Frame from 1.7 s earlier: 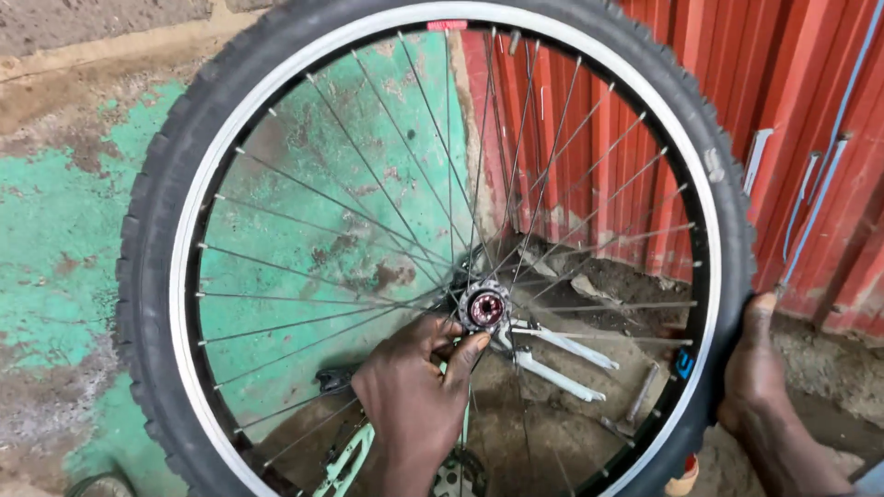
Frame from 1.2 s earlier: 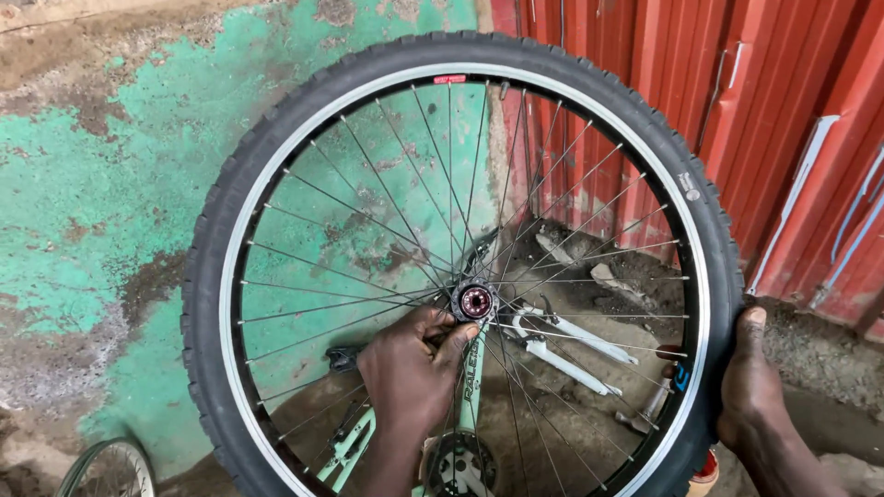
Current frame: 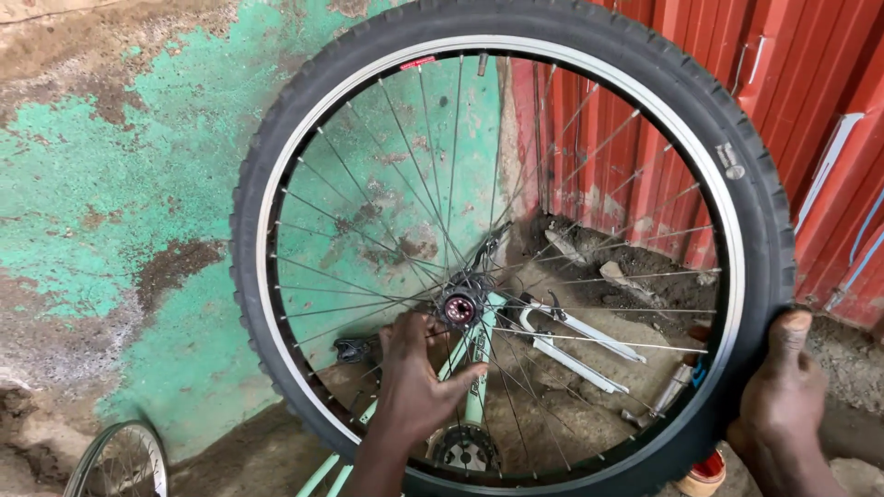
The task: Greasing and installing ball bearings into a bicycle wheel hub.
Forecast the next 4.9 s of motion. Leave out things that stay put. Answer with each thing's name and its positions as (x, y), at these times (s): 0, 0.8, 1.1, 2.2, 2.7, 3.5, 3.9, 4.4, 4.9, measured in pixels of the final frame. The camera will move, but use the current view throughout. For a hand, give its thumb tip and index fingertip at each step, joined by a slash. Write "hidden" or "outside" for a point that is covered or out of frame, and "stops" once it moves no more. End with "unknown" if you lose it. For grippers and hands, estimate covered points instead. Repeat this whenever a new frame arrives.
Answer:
bicycle wheel with knobby tire and red rim sticker: (508, 262) (536, 255) (457, 249) (462, 265) (414, 290) (577, 294) (585, 301) (525, 288) (539, 292)
left hand: (480, 358)/(435, 336) (440, 318)/(418, 306) (451, 326)/(435, 296) (465, 323)/(482, 318) (503, 325)/(503, 305) (205, 346)/(204, 348) (542, 381)/(498, 317) (530, 377)/(498, 349) (532, 373)/(494, 323)
right hand: (807, 315)/(747, 337) (780, 325)/(741, 311) (755, 324)/(669, 359) (527, 405)/(555, 331) (534, 377)/(591, 327) (597, 361)/(670, 314) (595, 375)/(653, 325) (588, 374)/(664, 319) (588, 376)/(661, 320)

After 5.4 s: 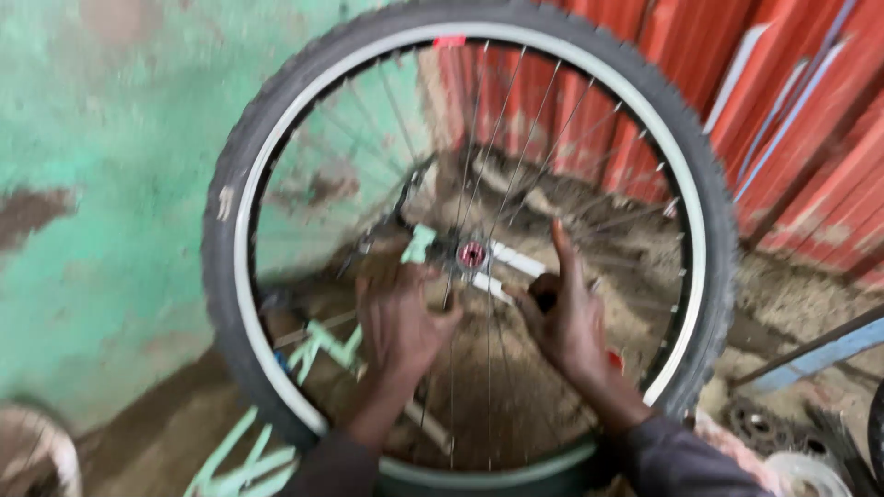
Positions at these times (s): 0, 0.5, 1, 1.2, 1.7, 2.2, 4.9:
bicycle wheel with knobby tire and red rim sticker: (467, 248) (348, 354) (293, 372) (274, 369) (364, 343) (476, 312) (475, 287)
orange jar of red grease: (613, 363) (613, 363) (613, 363) (613, 363) (613, 363) (613, 363) (695, 360)
pink rag: (732, 453) (732, 453) (732, 453) (732, 453) (732, 453) (732, 453) (550, 463)
left hand: (454, 293)/(432, 280) (339, 351)/(317, 357) (300, 371)/(280, 389) (290, 373)/(268, 387) unknown
right hand: (512, 294)/(560, 228) (549, 328)/(590, 243) (559, 327)/(575, 248) (559, 320)/(581, 250) (636, 332)/(661, 265) outside/(759, 457) (676, 377)/(737, 359)

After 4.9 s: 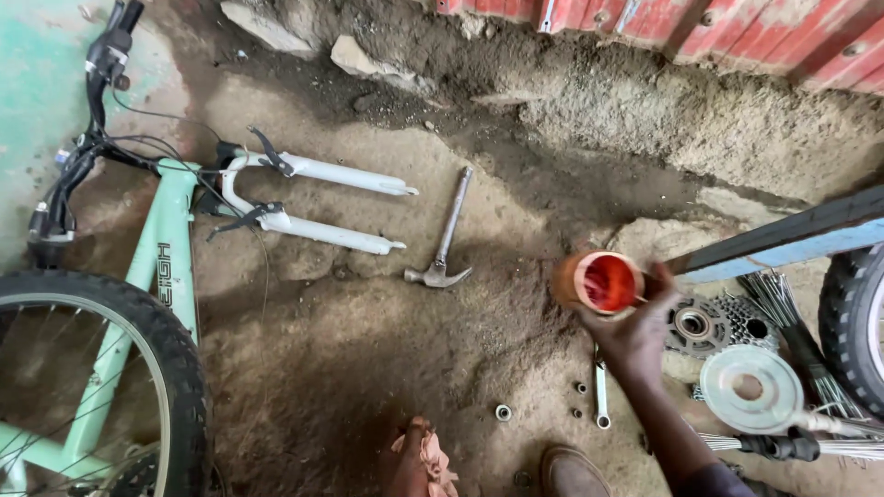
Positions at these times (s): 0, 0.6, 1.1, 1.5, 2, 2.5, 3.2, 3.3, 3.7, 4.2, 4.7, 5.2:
bicycle wheel with knobby tire and red rim sticker: (62, 414) (62, 414) (62, 414) (62, 414) (62, 414) (62, 414) (62, 414) (62, 414) (62, 414) (62, 414) outside outside
orange jar of red grease: (599, 283) (544, 303) stops
pink rag: (434, 463) hidden hidden hidden (669, 393) (683, 472) stops
metal claw hammer: (447, 235) (447, 235) (447, 235) (447, 235) (417, 252) (445, 331) hidden hidden hidden hidden hidden hidden
right hand: (576, 308)/(660, 263) (580, 356)/(628, 332) unknown

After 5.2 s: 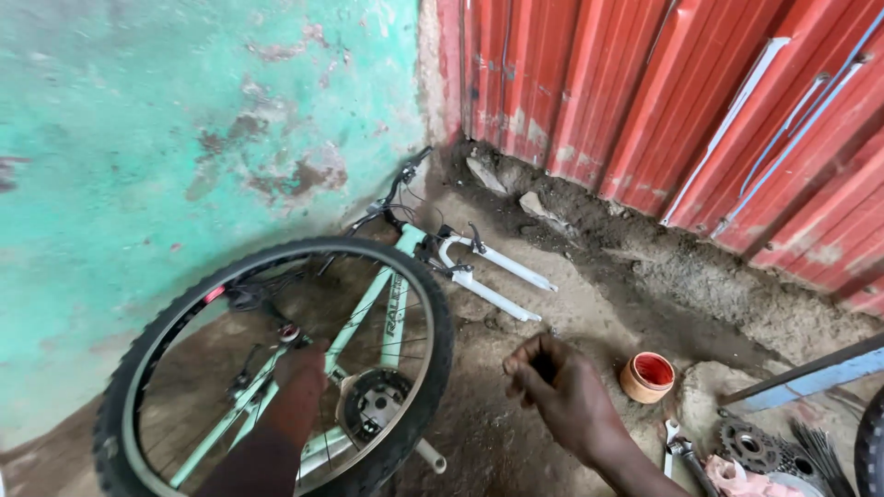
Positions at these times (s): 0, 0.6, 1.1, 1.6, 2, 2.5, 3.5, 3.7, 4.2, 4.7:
bicycle wheel with knobby tire and red rim sticker: (276, 376) (423, 373) (469, 307) (441, 321) (517, 302) (595, 271) (355, 307) (345, 302) (342, 305) (337, 315)
left hand: (319, 341)/(311, 365) (391, 379)/(361, 401) (427, 362)/(418, 373) (444, 344)/(423, 332) (463, 329)/(441, 325) (482, 325)/(445, 305) (465, 410)/(519, 394) (472, 404)/(531, 416) (477, 416)/(520, 420) (479, 421)/(530, 426)
right hand: (513, 369)/(515, 377) (516, 465)/(525, 459) (558, 451)/(605, 457) outside (820, 338)/(785, 337) (776, 367)/(757, 364) (557, 431)/(566, 418) (553, 433)/(557, 421) (561, 439)/(557, 430) (553, 434)/(554, 422)

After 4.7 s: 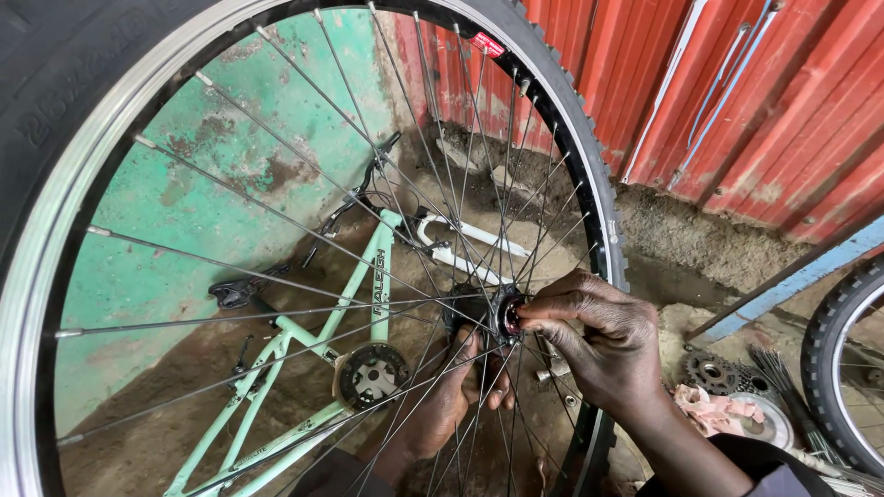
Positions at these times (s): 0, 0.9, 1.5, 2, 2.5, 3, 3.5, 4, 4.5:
bicycle wheel with knobby tire and red rim sticker: (325, 276) (326, 282) (323, 282) (320, 287) (321, 284) (318, 293) (319, 302) (316, 290) (346, 315)
left hand: (464, 343)/(509, 343) (457, 341)/(506, 340) (456, 338)/(510, 342) (456, 336)/(500, 341) (455, 337)/(502, 339) (447, 331)/(495, 339) (447, 333)/(493, 328) (441, 331)/(476, 337) (444, 320)/(475, 343)
right hand: (523, 328)/(522, 318) (526, 381)/(531, 317) (512, 387)/(519, 328) (529, 412)/(510, 336) (526, 407)/(508, 322) (522, 391)/(510, 316) (525, 387)/(512, 304) (519, 379)/(506, 304) (546, 323)/(555, 266)

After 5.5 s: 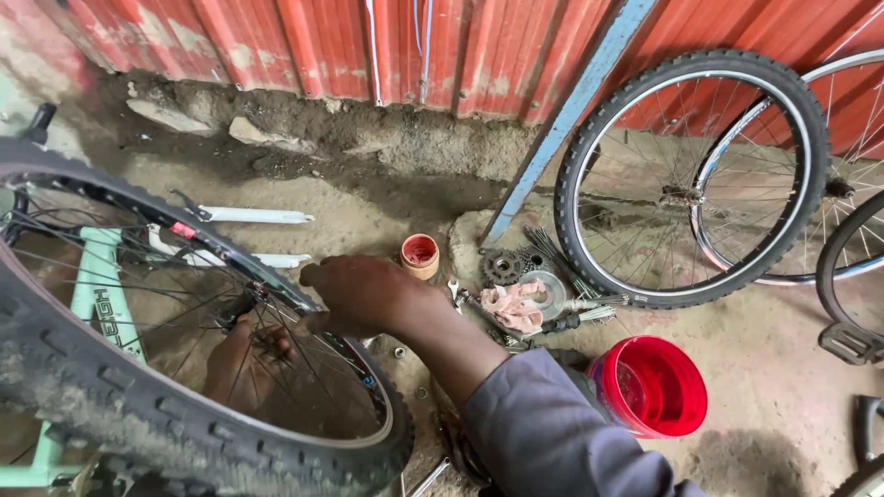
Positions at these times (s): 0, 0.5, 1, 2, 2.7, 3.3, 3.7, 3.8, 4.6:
bicycle wheel with knobby tire and red rim sticker: (186, 324) (198, 327) (196, 329) (197, 331) (197, 340) stops
orange jar of red grease: (420, 255) (420, 255) (420, 255) (420, 255) (405, 274) (402, 275) (412, 279) stops
left hand: (247, 320)/(262, 321) (241, 317)/(276, 323) (234, 316)/(274, 328) (231, 326)/(271, 343) (226, 331)/(263, 346) (225, 334)/(263, 349) stops
right hand: (314, 328)/(312, 286) (331, 309)/(326, 278) (359, 264)/(350, 247) (445, 287)/(459, 259) (415, 300)/(419, 268) (406, 306)/(408, 285) (430, 309)/(427, 292) (432, 308)/(429, 289) (423, 278)/(453, 270)

